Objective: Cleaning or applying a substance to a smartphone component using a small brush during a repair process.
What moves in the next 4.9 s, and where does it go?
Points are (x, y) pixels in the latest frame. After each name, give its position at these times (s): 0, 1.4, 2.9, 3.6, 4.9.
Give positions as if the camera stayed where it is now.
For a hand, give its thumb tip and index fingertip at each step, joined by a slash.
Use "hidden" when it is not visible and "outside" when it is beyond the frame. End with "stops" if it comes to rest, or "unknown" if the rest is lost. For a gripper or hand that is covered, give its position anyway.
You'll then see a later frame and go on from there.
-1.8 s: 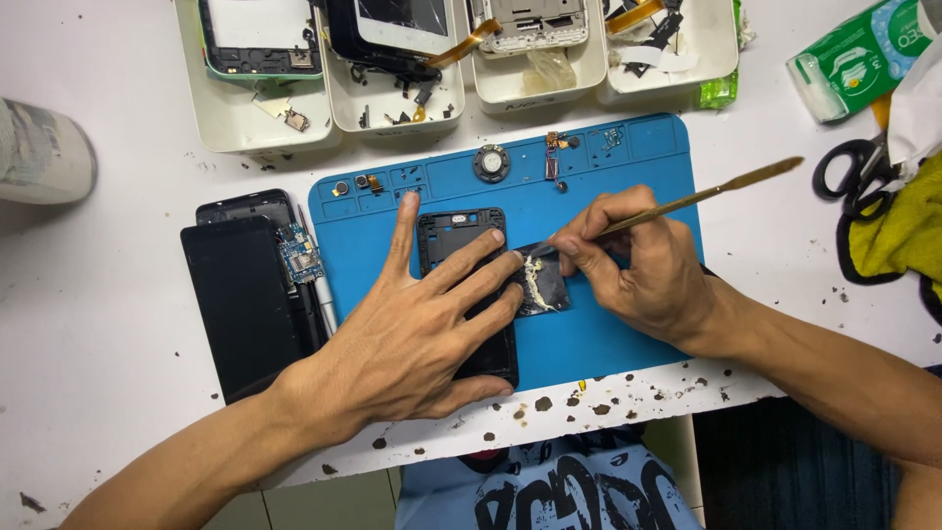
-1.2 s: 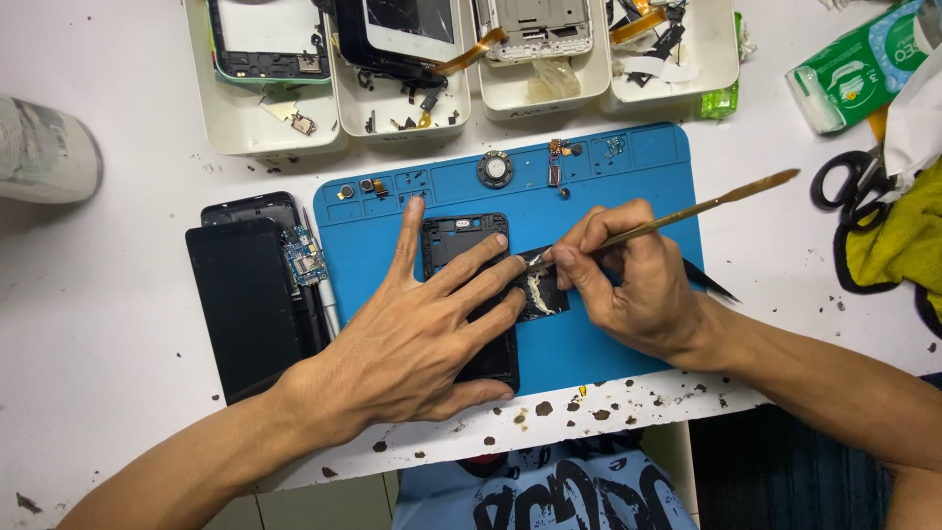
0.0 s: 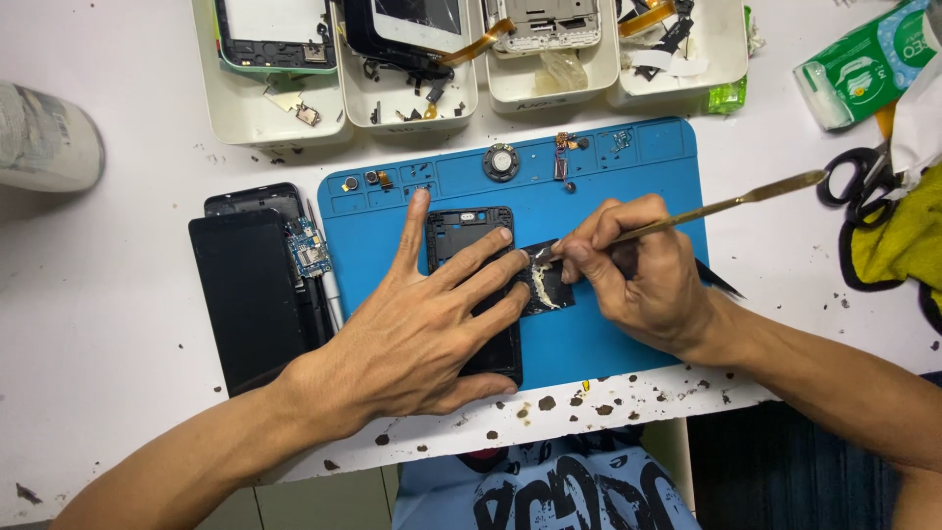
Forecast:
long gold metal spatula tool: (681, 218) (678, 226) (671, 241) (669, 245) (674, 251)
right hand: (570, 248)/(602, 240) (570, 255)/(599, 247) (569, 268)/(590, 262) (568, 280)/(588, 272) (572, 277)/(589, 276)

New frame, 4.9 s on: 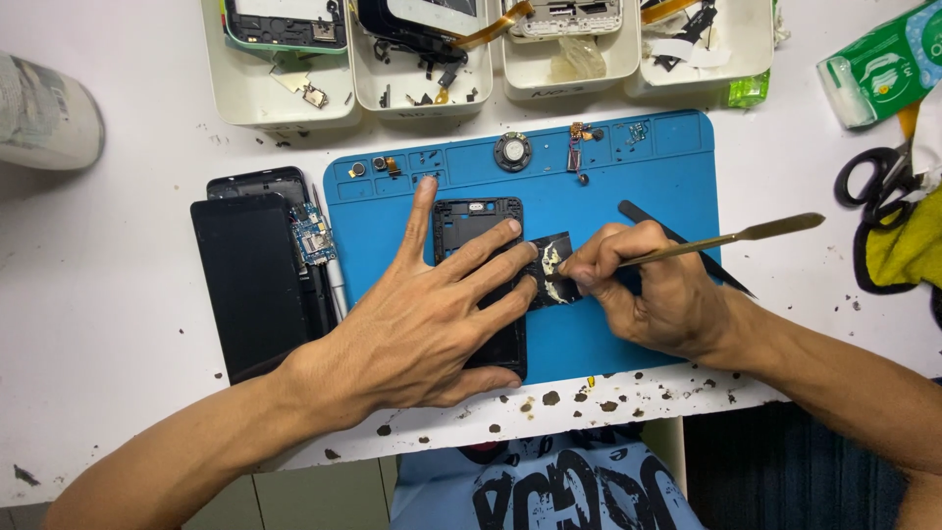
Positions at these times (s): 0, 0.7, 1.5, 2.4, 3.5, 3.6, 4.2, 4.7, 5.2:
long gold metal spatula tool: (689, 247) (681, 256) (697, 237) (694, 243) (691, 251) (695, 239) (728, 138) (707, 189) (722, 177)
right hand: (582, 270)/(600, 270) (578, 290)/(600, 288) (587, 282)/(612, 279) (589, 279)/(613, 280) (595, 287)/(617, 289) (594, 281)/(624, 287) (671, 174)/(687, 167) (609, 242)/(626, 219) (627, 229)/(642, 204)

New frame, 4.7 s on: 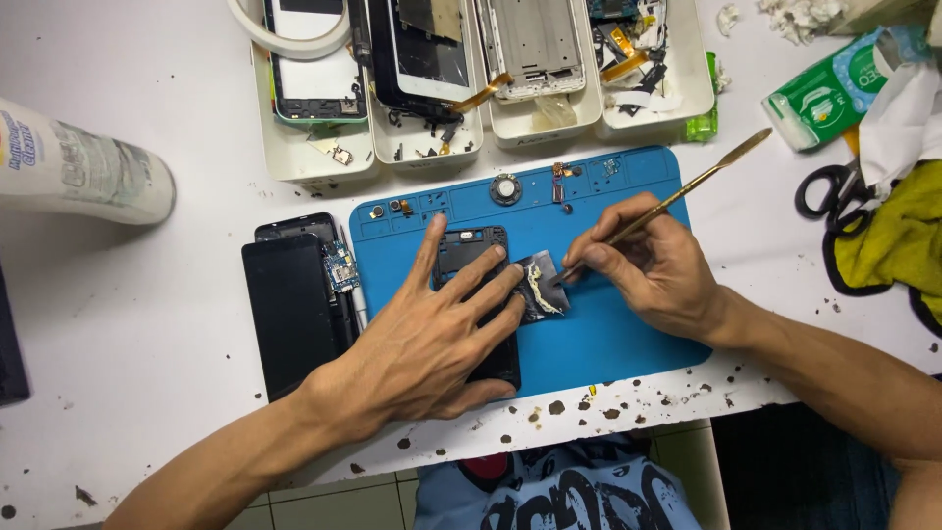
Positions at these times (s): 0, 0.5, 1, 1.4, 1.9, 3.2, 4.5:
long gold metal spatula tool: (662, 206) (672, 195) (666, 208) (637, 208) (651, 212) (643, 254) (653, 238)
right hand: (588, 256)/(599, 235) (600, 243)/(611, 222) (579, 261)/(591, 239) (560, 254)/(572, 234) (561, 260)/(575, 240) (556, 275)/(566, 260) (562, 259)/(578, 245)

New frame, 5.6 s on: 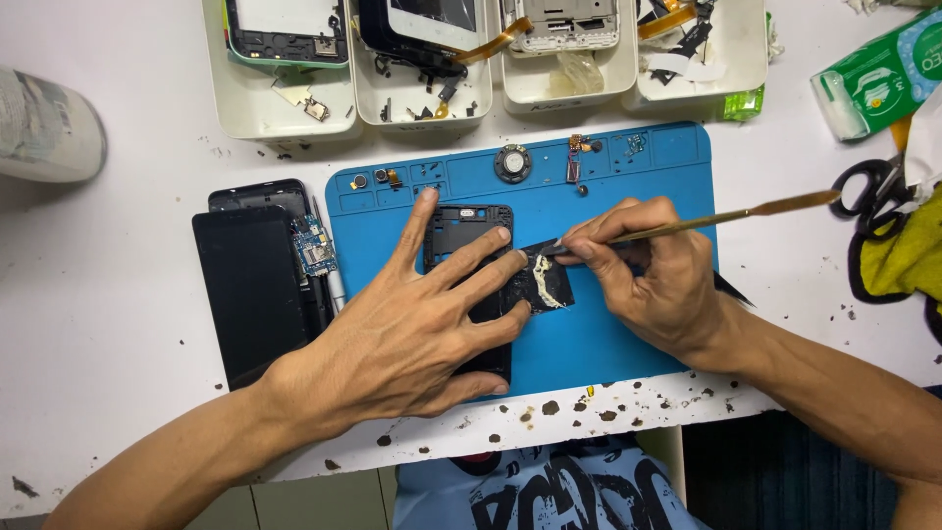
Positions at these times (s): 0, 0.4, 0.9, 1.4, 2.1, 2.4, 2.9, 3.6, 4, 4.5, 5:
long gold metal spatula tool: (689, 225) (695, 232) (701, 228) (696, 223) (702, 213) (724, 202) (730, 185) (720, 191) (724, 183) (738, 207) (692, 220)
right hand: (577, 243)/(603, 231) (579, 244)/(606, 233) (586, 241)/(611, 230) (579, 245)/(606, 231) (585, 236)/(612, 226) (607, 224)/(630, 215) (613, 218)/(636, 206) (606, 222)/(635, 207) (613, 217)/(636, 204) (607, 241)/(639, 222) (581, 241)/(608, 233)

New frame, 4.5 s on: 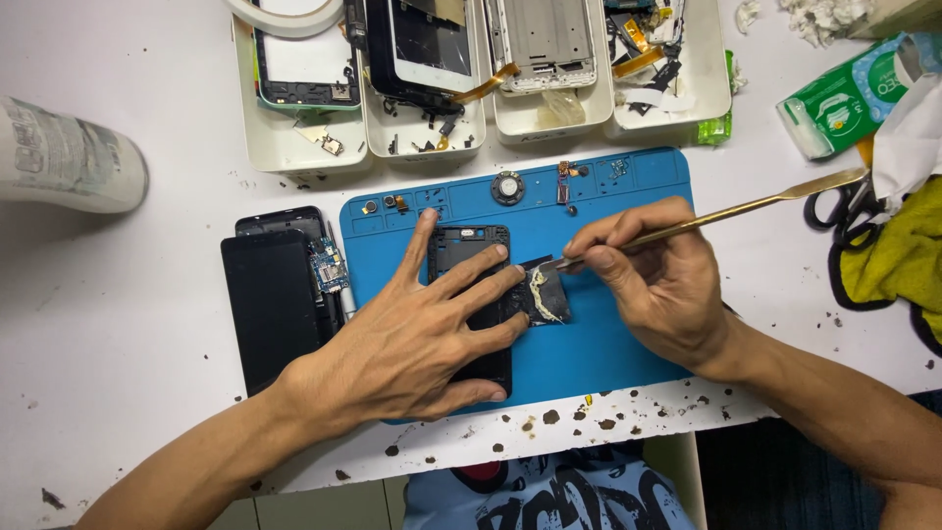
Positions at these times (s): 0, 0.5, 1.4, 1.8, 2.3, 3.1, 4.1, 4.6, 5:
long gold metal spatula tool: (702, 221) (665, 234) (673, 220) (681, 233) (668, 255) (673, 258) (658, 235) (658, 268) (671, 248)
right hand: (591, 254)/(617, 236) (569, 256)/(592, 248) (574, 246)/(597, 237) (575, 254)/(600, 245) (567, 264)/(589, 256) (571, 262)/(590, 257) (556, 273)/(578, 257) (557, 280)/(575, 269) (564, 273)/(585, 261)

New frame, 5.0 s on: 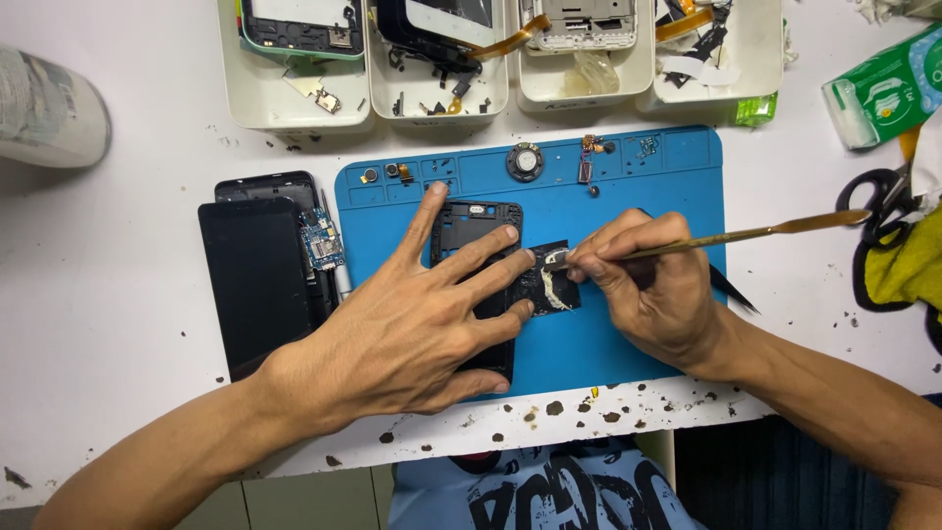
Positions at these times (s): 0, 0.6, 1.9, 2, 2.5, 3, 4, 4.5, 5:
long gold metal spatula tool: (706, 241) (691, 268) (692, 276) (695, 270) (704, 253) (708, 257) stops
right hand: (583, 260)/(609, 249) (577, 275)/(597, 264) (577, 282)/(595, 272) (580, 276)/(597, 267) (587, 276)/(607, 262) (585, 279)/(613, 267) (592, 288)/(615, 275) stops

